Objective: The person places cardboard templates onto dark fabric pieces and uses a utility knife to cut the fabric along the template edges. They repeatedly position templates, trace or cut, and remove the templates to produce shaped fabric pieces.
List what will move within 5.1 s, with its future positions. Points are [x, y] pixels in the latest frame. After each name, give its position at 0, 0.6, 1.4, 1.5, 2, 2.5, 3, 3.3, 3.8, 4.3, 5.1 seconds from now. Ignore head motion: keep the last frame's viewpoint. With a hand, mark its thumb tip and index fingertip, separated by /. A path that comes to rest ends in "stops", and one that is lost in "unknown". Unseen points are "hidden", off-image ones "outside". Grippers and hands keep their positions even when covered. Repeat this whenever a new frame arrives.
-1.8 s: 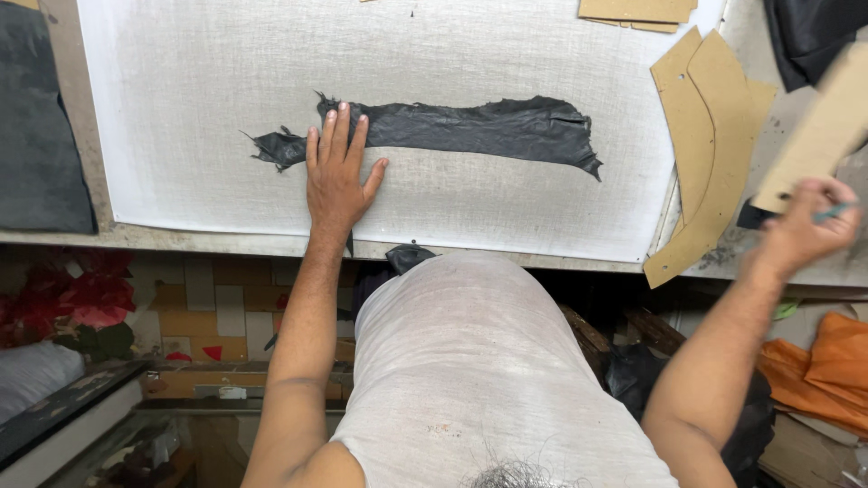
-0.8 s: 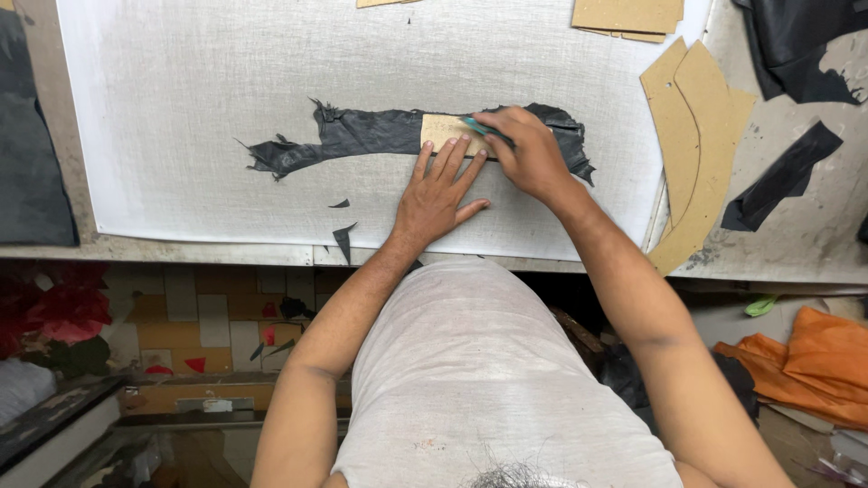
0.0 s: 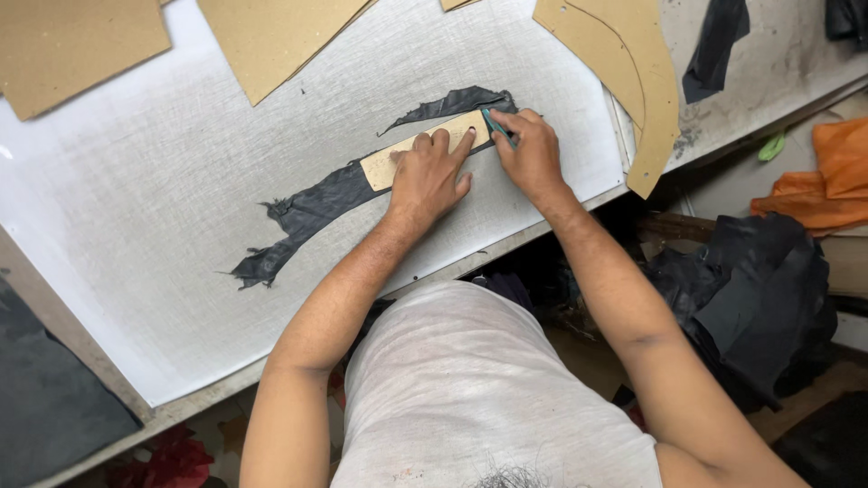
teal utility knife: [499, 126] [431, 193] [561, 209] [575, 205] outside outside [608, 45] [569, 167] [582, 186] [659, 103] [528, 96]
small cardboard strip template with hole: [425, 149] [480, 141] [523, 181] [549, 214] outside outside stops
narrow ragged dark fabric strip: [339, 194] [339, 194] [339, 194] [339, 194] [339, 194] [353, 233] [386, 305] [421, 290] hidden hidden hidden
small rectangular dark fabric piece: hidden hidden hidden [535, 165] outside outside stops
small curled dark fabric offcut: [461, 102] [461, 102] [461, 102] [461, 102] [544, 140] [410, 167] [436, 298] hidden hidden hidden hidden
large dark fabric piece: hidden hidden hidden hidden outside outside outside [572, 57] [538, 110] [494, 138] [408, 149]
left hand: [467, 177]/[466, 132] [451, 130]/[490, 114] [495, 195]/[485, 175] [533, 193]/[522, 183] [533, 152]/[546, 133] [417, 180]/[395, 162] [434, 321]/[420, 308] [433, 215]/[423, 209] [516, 148]/[497, 141] [373, 118]/[314, 113] [307, 207]/[292, 207]
right hand: [496, 135]/[490, 112] [429, 195]/[425, 177] [526, 212]/[548, 178] [543, 204]/[573, 162] outside outside [581, 59]/[585, 10] [544, 178]/[535, 149] [541, 202]/[553, 157] [611, 127]/[611, 111] [503, 114]/[516, 111]

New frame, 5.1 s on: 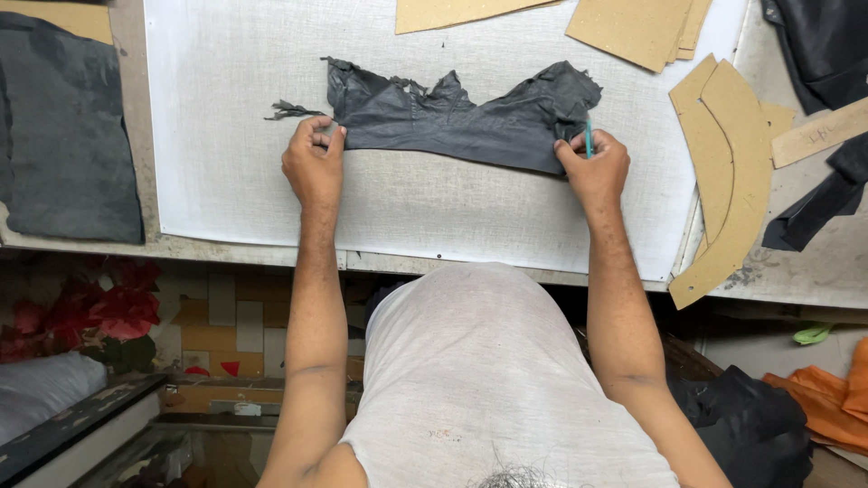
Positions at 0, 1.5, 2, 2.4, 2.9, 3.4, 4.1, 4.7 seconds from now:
teal utility knife: [589, 138] [609, 157] [624, 94] [647, 102] [618, 174] [607, 176] [608, 172] [610, 163]
large dark fabric piece: [458, 125] [472, 155] [470, 155] [466, 156] [462, 161] [462, 161] [478, 158] [484, 151]
left hand: [342, 133]/[329, 125] [521, 226]/[527, 164] [563, 191]/[585, 171] [566, 186]/[582, 167] [561, 165]/[590, 132] [566, 165]/[593, 130] [387, 169]/[360, 129] [431, 225]/[426, 160]
right hand: [558, 143]/[571, 147] [598, 151]/[600, 162] [583, 116]/[612, 85] [608, 98]/[624, 88] [585, 164]/[603, 161] [589, 168]/[598, 181] [589, 165]/[599, 171] [589, 161]/[599, 163]

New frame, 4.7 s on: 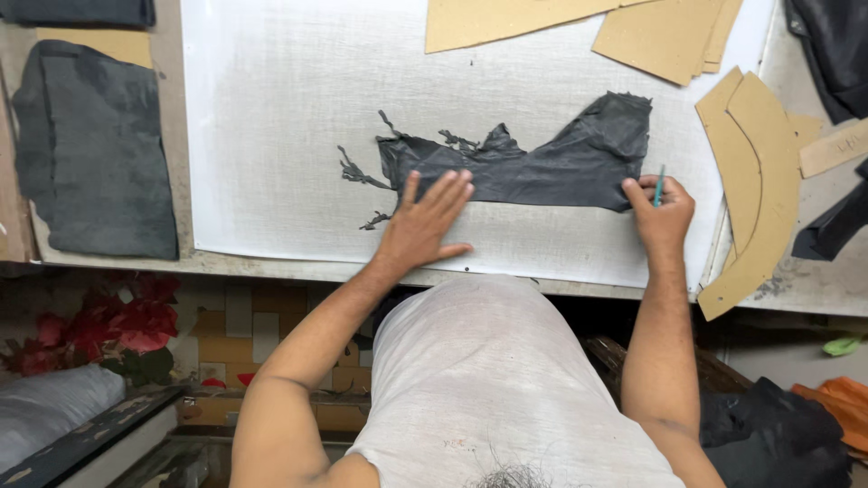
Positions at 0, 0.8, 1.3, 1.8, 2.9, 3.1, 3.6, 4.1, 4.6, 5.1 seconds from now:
teal utility knife: [659, 187] [688, 226] [678, 221] [685, 214] [664, 171] [680, 136] [686, 143] stops
large dark fabric piece: [522, 174] [512, 172] [512, 172] [512, 172] [512, 172] [512, 172] [472, 147] [476, 144] [480, 144] [498, 131]
long slightly curved cardboard template: hidden outside outside outside [514, 185] [509, 184] [479, 171] [475, 168] [480, 169] [489, 158]
wide trapezoid cardboard template: hidden outside outside [405, 55] stops
left hand: [472, 249]/[467, 184] outside outside outside [351, 164]/[347, 153] [359, 157]/[341, 149] [347, 151]/[331, 142] [342, 167]/[333, 177] [350, 125]/[334, 131] [372, 159]/[372, 139]
right hand: [632, 184]/[642, 186] [693, 202]/[697, 197] [680, 198]/[685, 195] [691, 192]/[694, 191] [636, 169]/[649, 162] [650, 147]/[664, 131] [396, 185]/[371, 171] [387, 177]/[364, 163] [398, 179]/[367, 164] [451, 174]/[441, 159]

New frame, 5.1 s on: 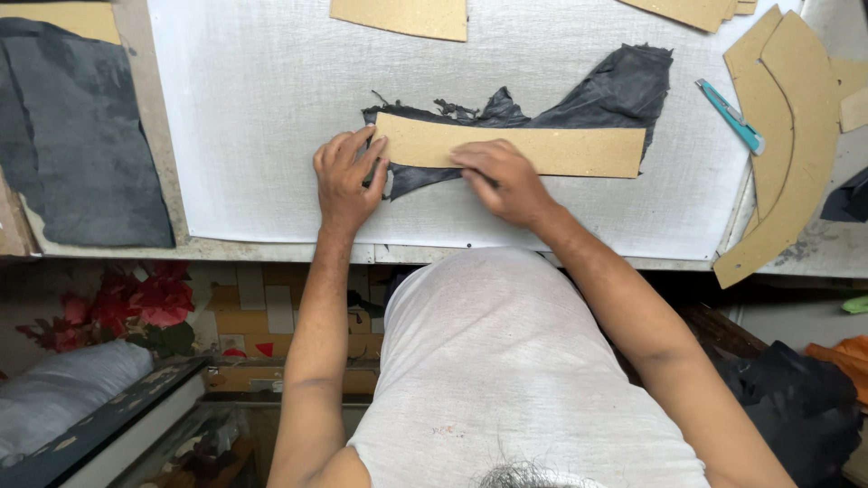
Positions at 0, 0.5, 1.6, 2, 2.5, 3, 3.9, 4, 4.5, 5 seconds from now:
large dark fabric piece: [515, 119] [515, 119] [529, 112] [538, 112] [521, 112] stops
left hand: [384, 161]/[383, 140] [393, 156]/[400, 129] [602, 167]/[631, 144] [591, 170]/[616, 144] [478, 156]/[491, 131] [413, 155]/[410, 132] [392, 136]/[396, 131] [391, 135]/[395, 130] [405, 137]/[402, 130] [420, 148]/[403, 135]
right hand: [470, 173]/[458, 158] [659, 156]/[656, 142] [666, 154]/[672, 168] [682, 161]/[702, 147] [644, 168]/[657, 147] [639, 166]/[649, 148] [640, 162]/[650, 143] [640, 159]/[649, 139] [752, 109]/[761, 89] [689, 130]/[691, 117]

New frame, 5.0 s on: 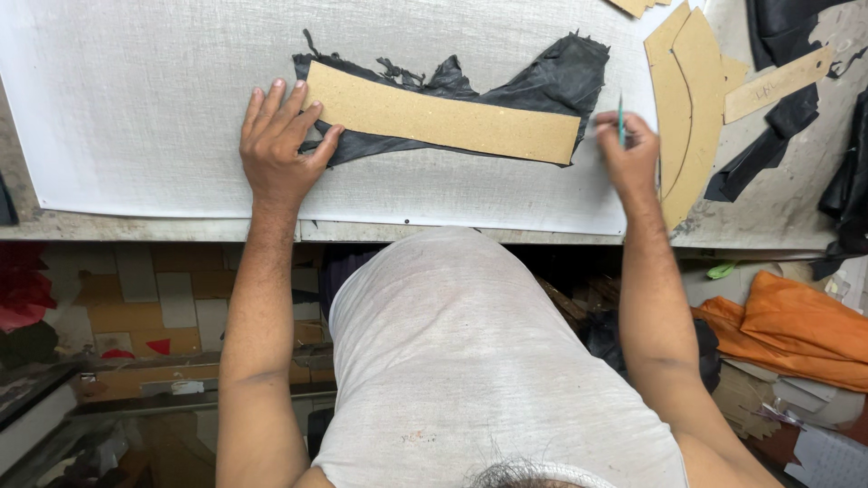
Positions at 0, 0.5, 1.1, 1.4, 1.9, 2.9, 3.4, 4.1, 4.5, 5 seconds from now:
teal utility knife: [621, 122] [569, 97] [360, 50] outside [350, 66] [578, 135] [642, 140] hidden hidden [575, 147]
long slightly curved cardboard template: [442, 122] [436, 132] [436, 137] [431, 132] [486, 125] [433, 130] [444, 122] [476, 113] [467, 111] [455, 115]
wide ragged dark fabric offcut: hidden hidden hidden hidden hidden [537, 93] [619, 100] hidden hidden hidden
left hand: [339, 127]/[318, 110] [350, 143]/[335, 124] [389, 149]/[363, 123] [392, 148]/[366, 120] [390, 145]/[362, 119] [392, 149]/[355, 120] [361, 119]/[361, 110] [403, 89]/[459, 87] [384, 90]/[444, 88] [369, 95]/[441, 87]
right hand: [603, 131]/[606, 119] [547, 114]/[548, 88] [317, 102]/[297, 95] [341, 31]/[318, 36] [343, 82]/[326, 66] [594, 138]/[580, 128] [607, 143]/[611, 144] [369, 133]/[349, 108] [410, 138]/[393, 124] [606, 150]/[593, 141]

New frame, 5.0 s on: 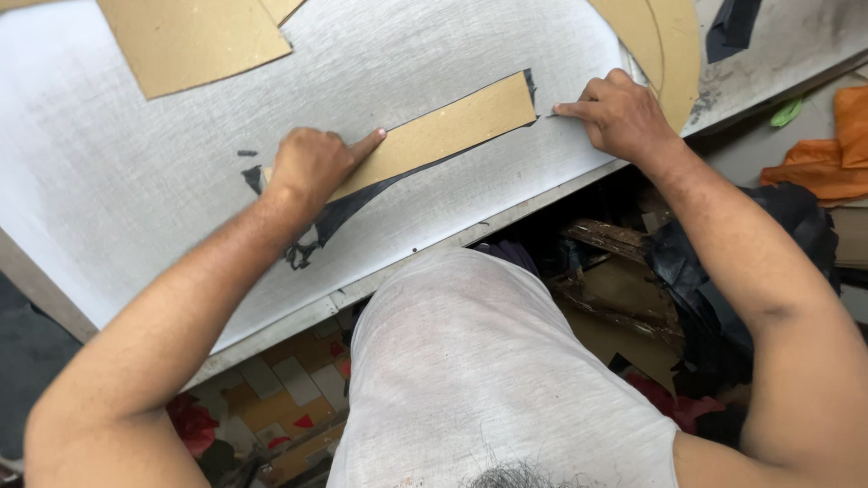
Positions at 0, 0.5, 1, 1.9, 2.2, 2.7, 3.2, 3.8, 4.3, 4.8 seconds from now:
teal utility knife: [559, 114] [545, 98] [595, 120] [597, 39] [597, 39] [597, 39] [597, 39] [597, 39] [597, 39] [617, 28]
large dark fabric piece: [364, 198] [364, 198] [364, 198] [364, 198] [364, 198] [445, 126] [300, 61] [228, 64] outside outside
long slightly curved cardboard template: [407, 148] [401, 163] [401, 150] [310, 119] [289, 94] [289, 94] [274, 34] [216, 57] [4, 7] [4, 7]
long thin dark fabric trimming: [323, 228] [323, 228] [323, 228] [323, 228] [323, 228] [323, 228] [323, 228] [323, 228] [323, 228] [450, 249]
left hand: [310, 176]/[374, 134] [496, 153]/[517, 120] [454, 168]/[453, 132] [297, 169]/[301, 135] [367, 229]/[348, 195] [368, 187]/[358, 168] [197, 126]/[140, 87] [44, 130]/[54, 122] [92, 147]/outside [403, 259]/[405, 241]
right hand: [579, 112]/[559, 110] [534, 106]/[532, 82] [577, 128]/[577, 107] [550, 113]/[552, 105] [534, 109]/[547, 88] [550, 46]/[559, 12] [371, 92]/[362, 45] [364, 100]/[369, 44] [448, 90]/[442, 53] [624, 28]/[617, 13]

